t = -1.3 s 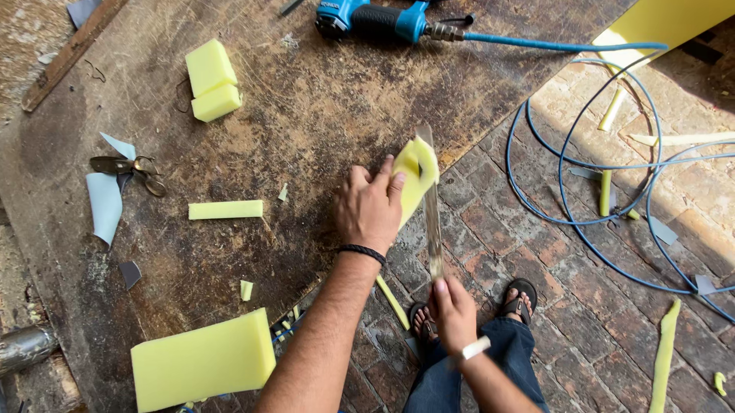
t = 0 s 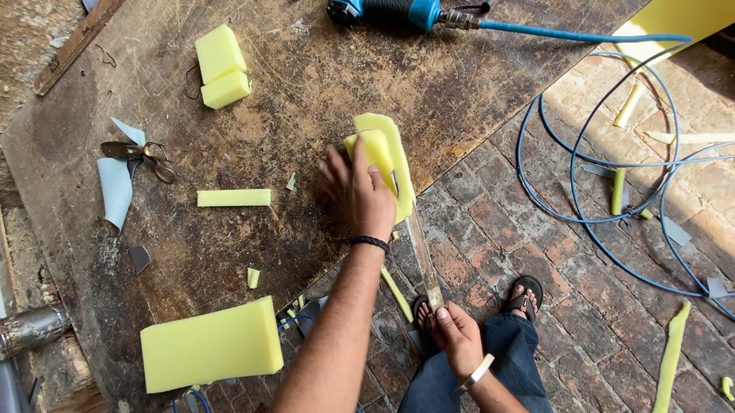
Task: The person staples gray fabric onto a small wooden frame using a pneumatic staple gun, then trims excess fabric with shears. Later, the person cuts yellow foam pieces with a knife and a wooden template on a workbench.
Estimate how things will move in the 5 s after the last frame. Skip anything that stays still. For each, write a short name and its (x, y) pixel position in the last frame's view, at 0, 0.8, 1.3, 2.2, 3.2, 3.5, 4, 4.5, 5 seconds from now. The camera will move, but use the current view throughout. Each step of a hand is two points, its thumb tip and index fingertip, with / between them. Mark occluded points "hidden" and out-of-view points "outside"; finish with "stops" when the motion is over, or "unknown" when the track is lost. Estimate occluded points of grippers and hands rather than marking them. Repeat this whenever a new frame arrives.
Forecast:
long flat knife blade: (420, 255) (414, 197) (431, 227) (448, 146) (319, 112) (308, 124) stops
yellow foam block with wooden template backing: (374, 166) (377, 173) (385, 155) (319, 237) (177, 290) (152, 334) (109, 333) (95, 295) (143, 209)
short straight yellow foam strip: (233, 197) (233, 197) (233, 197) (233, 197) (233, 197) (233, 197) (222, 214) (192, 244) (112, 283)
curved yellow foam trimming: (396, 151) (405, 162) (437, 124) (621, 264) hidden hidden hidden hidden hidden
left hand: (372, 162)/(350, 135) (376, 169)/(357, 145) (386, 171)/(355, 138) (309, 265)/(306, 205) (138, 316)/(182, 242) (102, 352)/(168, 274) (77, 306)/(161, 301) (61, 275)/(137, 263) (144, 201)/(148, 192)
right hand: (443, 314)/(440, 330) (413, 276)/(408, 291) (424, 304)/(415, 318) (479, 228)/(470, 250) (367, 122)/(372, 128) (335, 134)/(328, 111) (253, 215)/(257, 192) (239, 238)/(250, 229) (253, 196)/(261, 194)

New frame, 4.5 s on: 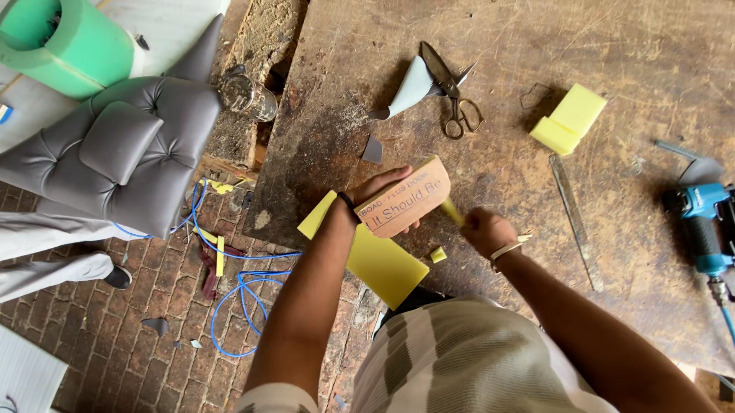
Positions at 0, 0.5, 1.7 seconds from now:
yellow foam block with wooden template backing: (404, 198) (464, 170) (461, 169)
short straight yellow foam strip: (450, 210) (416, 200) (416, 200)
left hand: (405, 169)/(427, 195) (477, 172)/(461, 148) (390, 216)/(362, 183)
right hand: (464, 227)/(469, 225) (514, 230)/(509, 224) (511, 240)/(504, 238)

